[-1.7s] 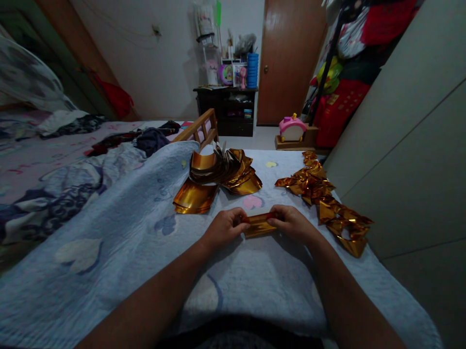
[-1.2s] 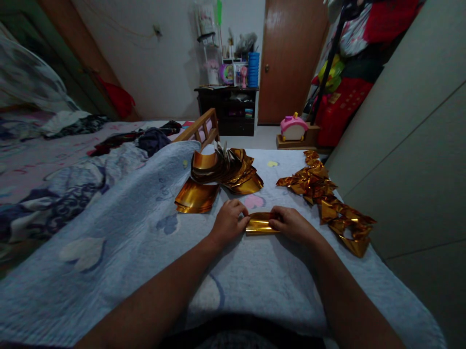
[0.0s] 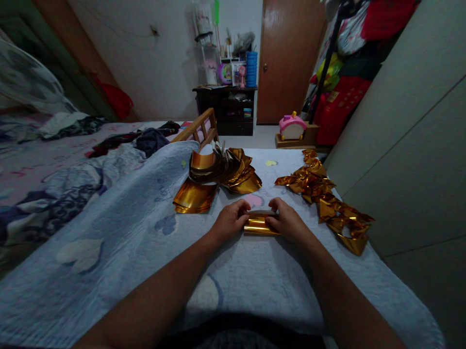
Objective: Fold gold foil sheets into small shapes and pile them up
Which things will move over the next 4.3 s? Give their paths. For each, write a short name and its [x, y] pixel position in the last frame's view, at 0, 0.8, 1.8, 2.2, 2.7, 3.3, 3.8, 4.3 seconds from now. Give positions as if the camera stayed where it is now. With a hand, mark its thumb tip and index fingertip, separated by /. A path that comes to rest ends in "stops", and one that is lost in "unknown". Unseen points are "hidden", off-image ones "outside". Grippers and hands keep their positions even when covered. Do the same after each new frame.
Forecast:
gold foil sheet with white back: [259, 225] [259, 216] [258, 215] [256, 216] [255, 216] [255, 218] [254, 222] [254, 223]
left hand: [247, 217]/[250, 213] [250, 210]/[246, 209] [246, 207]/[246, 210] [244, 206]/[244, 208] [243, 207]/[243, 208] [242, 209]/[244, 210] [239, 215]/[241, 216] [242, 217]/[248, 223]
right hand: [269, 218]/[267, 208] [268, 208]/[273, 215] [267, 208]/[272, 216] [267, 209]/[269, 216] [267, 209]/[267, 214] [269, 210]/[267, 217] [267, 214]/[267, 218] [265, 214]/[261, 216]

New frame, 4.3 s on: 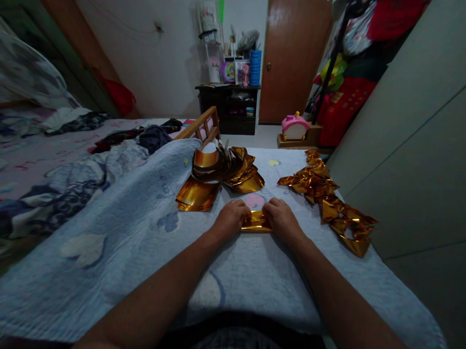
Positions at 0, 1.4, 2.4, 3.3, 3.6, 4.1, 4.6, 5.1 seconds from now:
left hand: [244, 216]/[250, 222] [248, 230]/[249, 219] [246, 233]/[247, 231] [250, 238]/[252, 231] [252, 230]/[253, 231] [247, 231]/[246, 233] stops
right hand: [267, 214]/[263, 216] [250, 226]/[260, 218] [273, 231]/[277, 212] [260, 231]/[259, 232] [257, 231]/[251, 229] [260, 228]/[260, 232] [278, 226]/[277, 231] [268, 229]/[267, 234]

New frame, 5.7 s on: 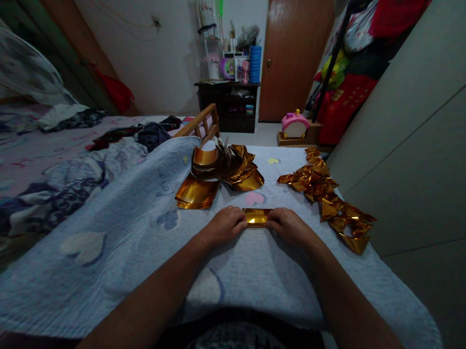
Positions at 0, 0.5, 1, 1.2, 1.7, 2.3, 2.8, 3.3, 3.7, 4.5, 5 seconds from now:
left hand: [246, 223]/[243, 228] [248, 221]/[243, 224] [245, 221]/[243, 224] [245, 221]/[242, 224] [245, 221]/[242, 224] [248, 223]/[251, 221] [252, 229]/[256, 228] [247, 224]/[255, 225] [237, 215]/[245, 215] [248, 224]/[244, 223] [247, 225]/[244, 223]
right hand: [269, 222]/[268, 229] [269, 222]/[270, 227] [269, 222]/[270, 226] [270, 220]/[270, 226] [269, 220]/[269, 224] [269, 221]/[271, 223] [282, 212]/[282, 214] [257, 220]/[253, 222] [253, 222]/[250, 220] [252, 220]/[253, 219] [258, 221]/[257, 200]

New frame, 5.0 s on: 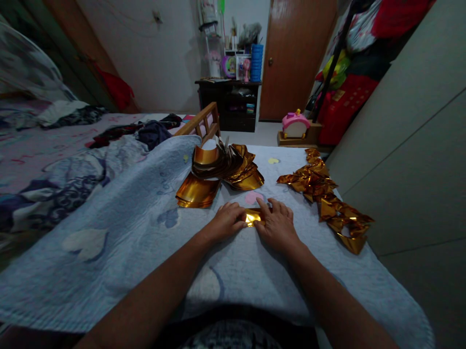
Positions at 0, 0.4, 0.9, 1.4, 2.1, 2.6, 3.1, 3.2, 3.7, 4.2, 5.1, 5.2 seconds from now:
gold foil sheet with white back: [253, 218] [258, 218] [258, 217] [253, 214] [249, 208] [250, 213] [251, 218] [251, 218] [250, 218] [246, 213] [255, 208] [257, 211]
left hand: [247, 224]/[244, 223] [247, 224]/[244, 223] [245, 224]/[244, 224] [250, 226]/[249, 219] [248, 210]/[243, 198] [247, 214]/[245, 195] [250, 216]/[246, 199] [252, 215]/[247, 199] [251, 211]/[245, 204] [245, 203]/[237, 200] [249, 206]/[247, 204] [249, 208]/[245, 205]
right hand: [258, 220]/[257, 200] [272, 222]/[271, 198] [274, 218]/[268, 211] [262, 219]/[260, 223] [258, 216]/[254, 217] [254, 223]/[257, 196] [252, 224]/[248, 212] [251, 225]/[246, 214] [251, 224]/[247, 215] [252, 225]/[252, 214] [263, 206]/[262, 202] [264, 205]/[264, 203]

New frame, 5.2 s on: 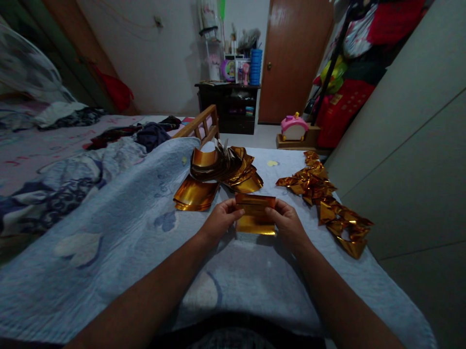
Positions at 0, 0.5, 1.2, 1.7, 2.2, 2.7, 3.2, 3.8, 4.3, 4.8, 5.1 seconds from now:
gold foil sheet with white back: [256, 214] [258, 212] [245, 216] [251, 208] [249, 208] [250, 207] [252, 210] [252, 221] [254, 224] stops
left hand: [248, 211]/[244, 208] [256, 225]/[260, 216] [249, 208]/[248, 208] [240, 202]/[241, 202] [245, 210]/[243, 207] [246, 212]/[245, 205] [247, 208]/[246, 204] [241, 213]/[244, 206] [242, 221]/[248, 221] [247, 225]/[254, 226] [248, 226]/[254, 226]
right hand: [264, 208]/[263, 206] [265, 207]/[269, 210] [254, 227]/[249, 220] [260, 211]/[257, 205] [260, 217]/[263, 217] [261, 214]/[264, 218] [263, 214]/[264, 216] [267, 214]/[267, 212] [268, 218]/[264, 218] [262, 244]/[255, 231] [264, 240]/[255, 231]

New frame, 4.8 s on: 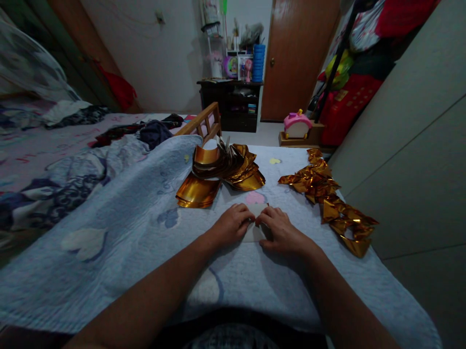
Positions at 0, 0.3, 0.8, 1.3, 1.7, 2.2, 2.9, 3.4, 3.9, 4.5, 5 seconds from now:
gold foil sheet with white back: [254, 223] [254, 223] [255, 222] [254, 217] [255, 217] [257, 216] [254, 215] [254, 215] [252, 206] stops
left hand: [248, 223]/[256, 223] [250, 223]/[256, 223] [253, 231]/[256, 223] [256, 236]/[256, 225] [252, 222]/[251, 227] [248, 223]/[248, 224] [245, 220]/[236, 214] [247, 221]/[242, 218] [250, 215]/[249, 208] [253, 216]/[251, 211] [253, 216]/[250, 217]
right hand: [263, 241]/[256, 228] [266, 238]/[256, 229] [263, 240]/[256, 229] [261, 228]/[259, 226] [263, 221]/[261, 228] [266, 219]/[266, 223] [266, 218]/[272, 211] [265, 219]/[269, 212] [264, 212]/[264, 209] [265, 210]/[265, 211] [267, 209]/[267, 213]

